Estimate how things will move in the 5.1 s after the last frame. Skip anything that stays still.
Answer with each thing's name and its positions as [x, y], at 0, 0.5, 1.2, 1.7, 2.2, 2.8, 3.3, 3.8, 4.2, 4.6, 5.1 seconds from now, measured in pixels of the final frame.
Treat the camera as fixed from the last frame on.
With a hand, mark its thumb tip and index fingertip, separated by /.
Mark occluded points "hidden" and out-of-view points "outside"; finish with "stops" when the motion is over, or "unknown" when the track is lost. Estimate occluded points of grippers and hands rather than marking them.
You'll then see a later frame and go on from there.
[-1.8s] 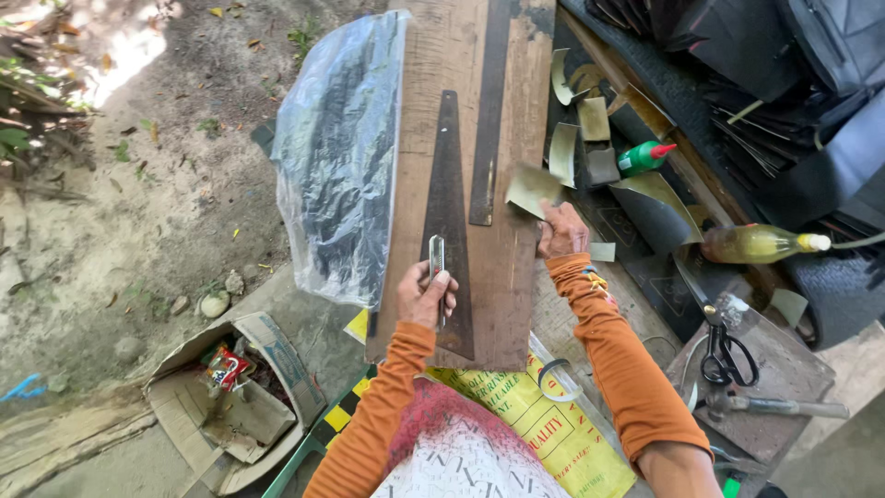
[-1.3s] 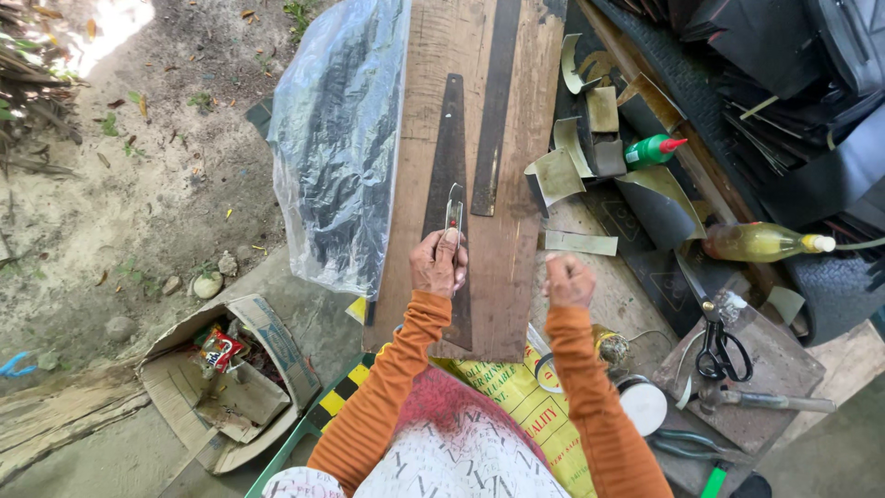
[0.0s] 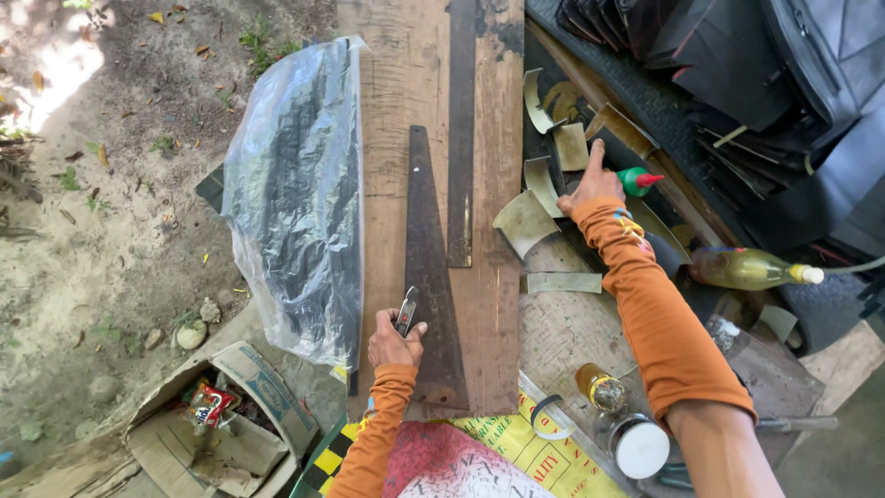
small metal utility knife: [407, 310] [392, 323] [418, 331] [367, 193] [375, 113] [413, 78] [398, 48] [423, 104] [435, 277] [402, 293] [384, 301]
sharpening stone block in holder: [574, 159] [624, 186] [390, 103] [395, 86] [400, 80] [415, 92] [407, 55] [408, 79] stops
long metal ruler: [462, 118] [462, 118] [462, 118] [462, 118] [462, 118] [462, 118] [462, 118] [485, 58] [488, 60] [488, 69] [480, 37]
curled olive-backed leather piece: [526, 224] [526, 224] [526, 224] [526, 224] [526, 224] [526, 224] [526, 224] [526, 224] [526, 224] [526, 224] [551, 224]
left hand: [423, 323]/[396, 316] [405, 331]/[389, 335] [420, 343]/[412, 344] [374, 199]/[375, 197] [387, 121]/[367, 98] [393, 109]/[406, 50] [381, 78]/[386, 26] [423, 134]/[404, 97] [457, 292]/[422, 272] [420, 297]/[407, 289] [396, 296]/[398, 297]
right hand: [567, 198]/[606, 138] [626, 226]/[686, 148] [416, 146]/[426, 64] [439, 125]/[454, 50] [452, 111]/[438, 27] [457, 110]/[485, 52] [441, 109]/[492, 41] [473, 134]/[516, 78] [474, 139]/[519, 89] [485, 126]/[521, 92] [530, 268]/[542, 285]

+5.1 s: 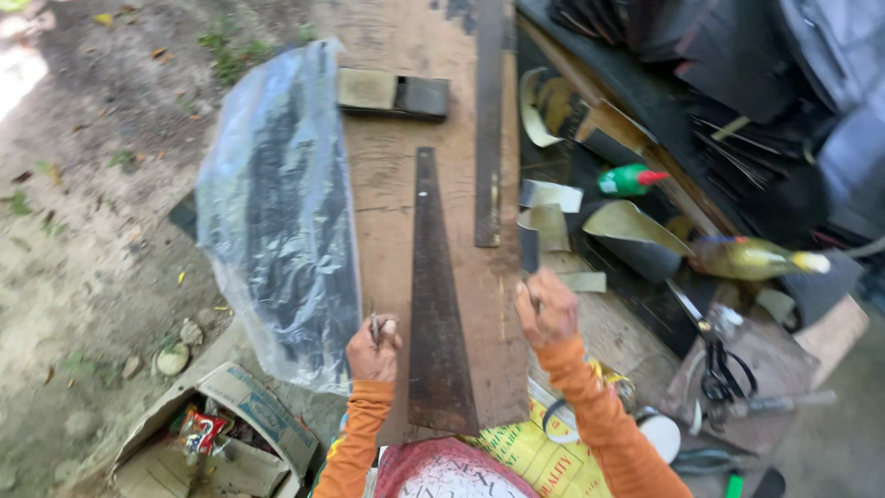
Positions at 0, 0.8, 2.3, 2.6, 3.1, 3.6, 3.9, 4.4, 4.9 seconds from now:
small metal utility knife: [375, 326] [395, 324] [329, 122] [345, 89] [364, 101] [380, 112] [377, 106] [387, 109] [379, 97]
sharpening stone block in holder: [394, 94] [394, 94] [368, 92] [370, 70] [362, 70] stops
green bottle with red nozzle: [626, 180] [606, 181] [463, 123] [444, 133] [456, 96] [426, 77] [428, 62] [428, 58] [410, 39]
curled olive-backed leather piece: [541, 232] [523, 235] stops
left hand: [386, 321]/[389, 321] [414, 326]/[419, 324] [351, 124]/[336, 105] [354, 105]/[334, 79] [367, 121]/[355, 96] [374, 123]/[374, 118] [371, 120]/[370, 117] [375, 123]/[378, 119] [380, 115]/[374, 114]
right hand: [526, 286]/[540, 303] [622, 190]/[631, 158] [457, 141]/[487, 72] [428, 147]/[444, 81] [448, 110]/[454, 29] [433, 66]/[389, 20] [427, 59]/[383, 23] [425, 57]/[392, 18] [399, 64]/outside

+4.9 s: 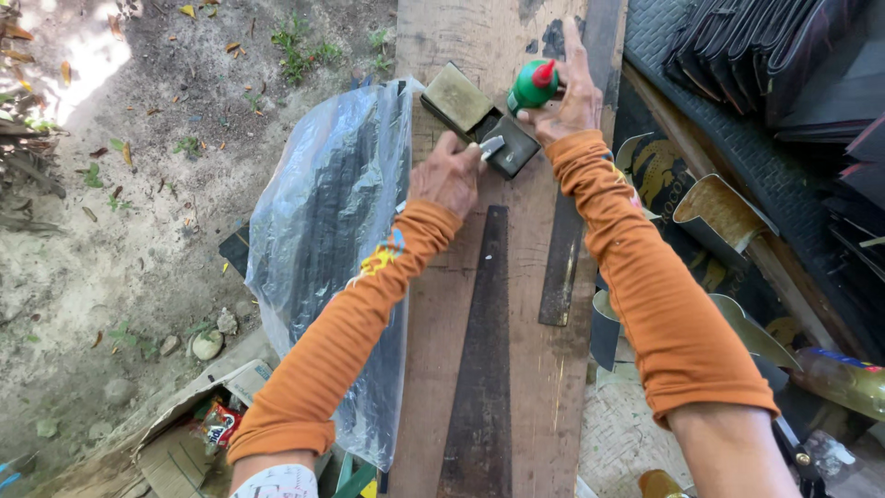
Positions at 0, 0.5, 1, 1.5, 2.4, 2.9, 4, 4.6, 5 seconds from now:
small metal utility knife: [488, 148] [499, 165] [490, 156] [487, 146] [501, 156] [501, 156] [499, 160] [495, 162] [476, 163]
left hand: [485, 167]/[479, 164] [480, 182]/[488, 163] [483, 174]/[479, 170] [480, 168]/[476, 164] [484, 167]/[486, 159] [488, 170]/[487, 167] [472, 188]/[478, 172] [471, 178]/[474, 163] [472, 169]/[473, 170]
right hand: [515, 111]/[569, 20] [505, 175]/[563, 113] [500, 178]/[560, 119] [501, 178]/[558, 123] [547, 155]/[552, 155] [499, 173]/[562, 112] [500, 173]/[556, 120] [501, 179]/[556, 125] [499, 176]/[557, 118]

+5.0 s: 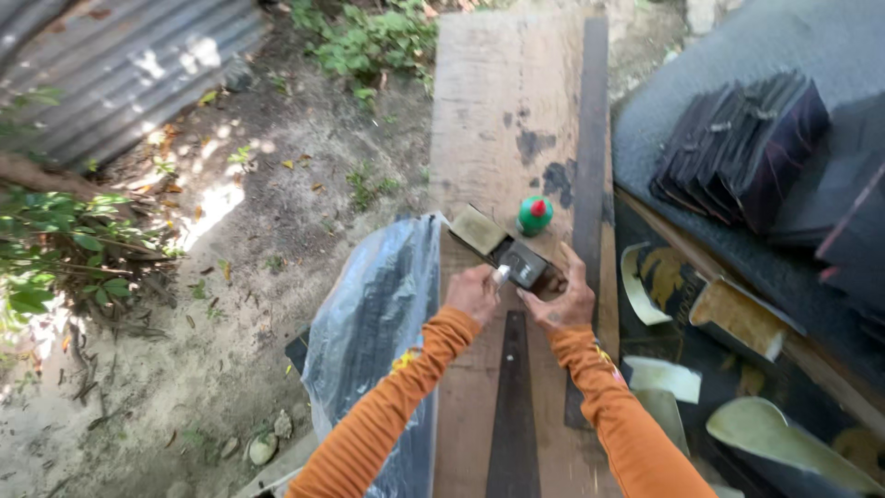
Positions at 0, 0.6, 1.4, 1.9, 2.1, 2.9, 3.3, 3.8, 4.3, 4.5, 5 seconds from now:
small metal utility knife: [499, 275] [495, 264] [496, 266] [499, 265] [499, 271] [507, 287] [506, 282] [507, 287] [508, 285] [505, 284] [507, 257]

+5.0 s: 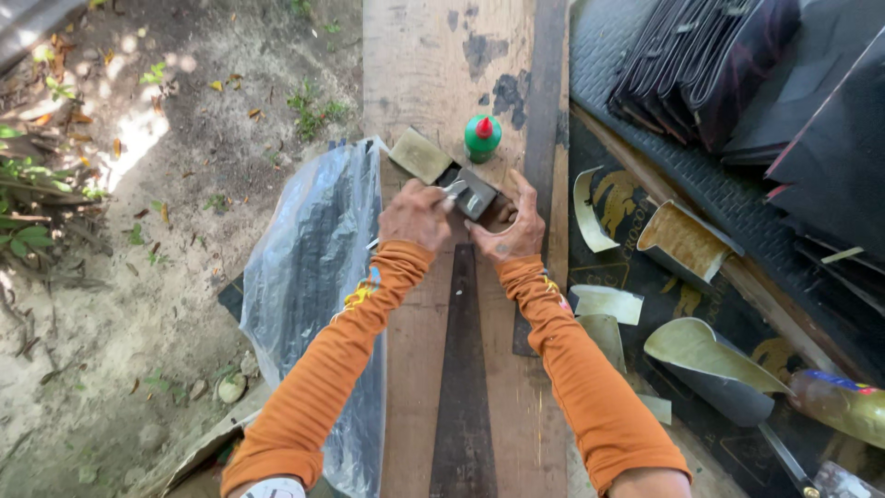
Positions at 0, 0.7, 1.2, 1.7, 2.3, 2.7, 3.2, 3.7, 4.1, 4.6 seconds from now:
small metal utility knife: [451, 192] [449, 195] [453, 204] [460, 212] [453, 219] [454, 217] [447, 198] [447, 203] [446, 194] [425, 177]
left hand: [450, 217]/[449, 207] [450, 220]/[447, 216] [453, 219]/[448, 216] [451, 223]/[446, 215] [448, 221]/[448, 222] [445, 208]/[445, 209] [444, 211]/[440, 212] [443, 212]/[443, 209] [441, 209]/[443, 208] [426, 186]/[425, 194]

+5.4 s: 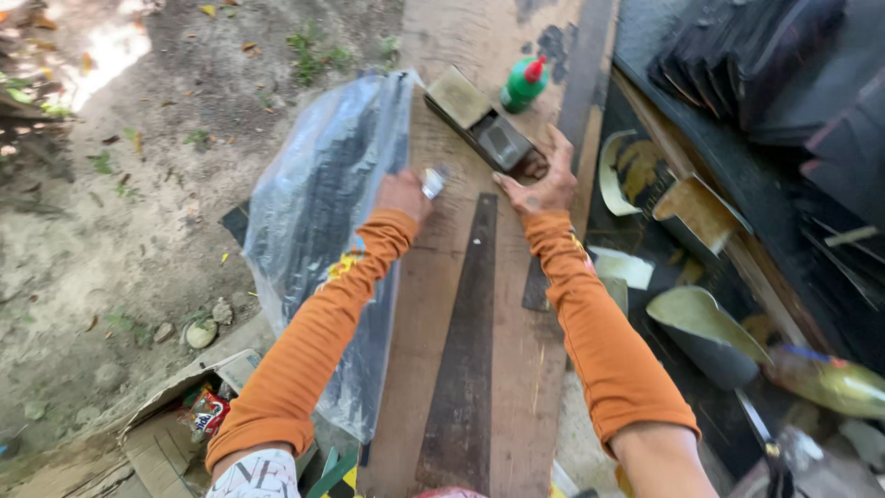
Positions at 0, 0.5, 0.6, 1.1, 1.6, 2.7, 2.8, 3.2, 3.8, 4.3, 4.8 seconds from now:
small metal utility knife: [431, 183] [435, 403] [447, 414] [443, 421] [424, 423] [380, 440] [382, 432] [392, 449] [409, 418] [416, 415] [420, 404]
sharpening stone block in holder: [478, 120] [503, 158] stops
tapered dark saw blade: [466, 343] [466, 343] [466, 343] [476, 333] [468, 342] [434, 373] [435, 366] [449, 379] [457, 354] [458, 342] [462, 334]
curled olive-backed leather piece: [615, 295] [615, 295] [615, 295] [615, 295] [628, 307] [468, 290] [472, 288] [476, 281] [480, 292] [463, 289] [463, 289]
left hand: [426, 189]/[421, 186] [458, 422]/[414, 382] [472, 438]/[424, 401] [473, 435]/[441, 420] [440, 421]/[431, 413] [399, 435]/[401, 435] [401, 426]/[401, 429] [405, 442]/[407, 447] [422, 413]/[417, 423] [427, 407]/[422, 415] [432, 399]/[425, 406]
right hand: [498, 174]/[551, 124] [653, 333]/[664, 310] [653, 366]/[668, 344] [624, 400]/[636, 416] [623, 352]/[650, 329] [465, 346]/[460, 337] [466, 341]/[463, 329] [478, 336]/[488, 266] [482, 335]/[482, 272] [460, 308]/[458, 255] [461, 298]/[454, 255]

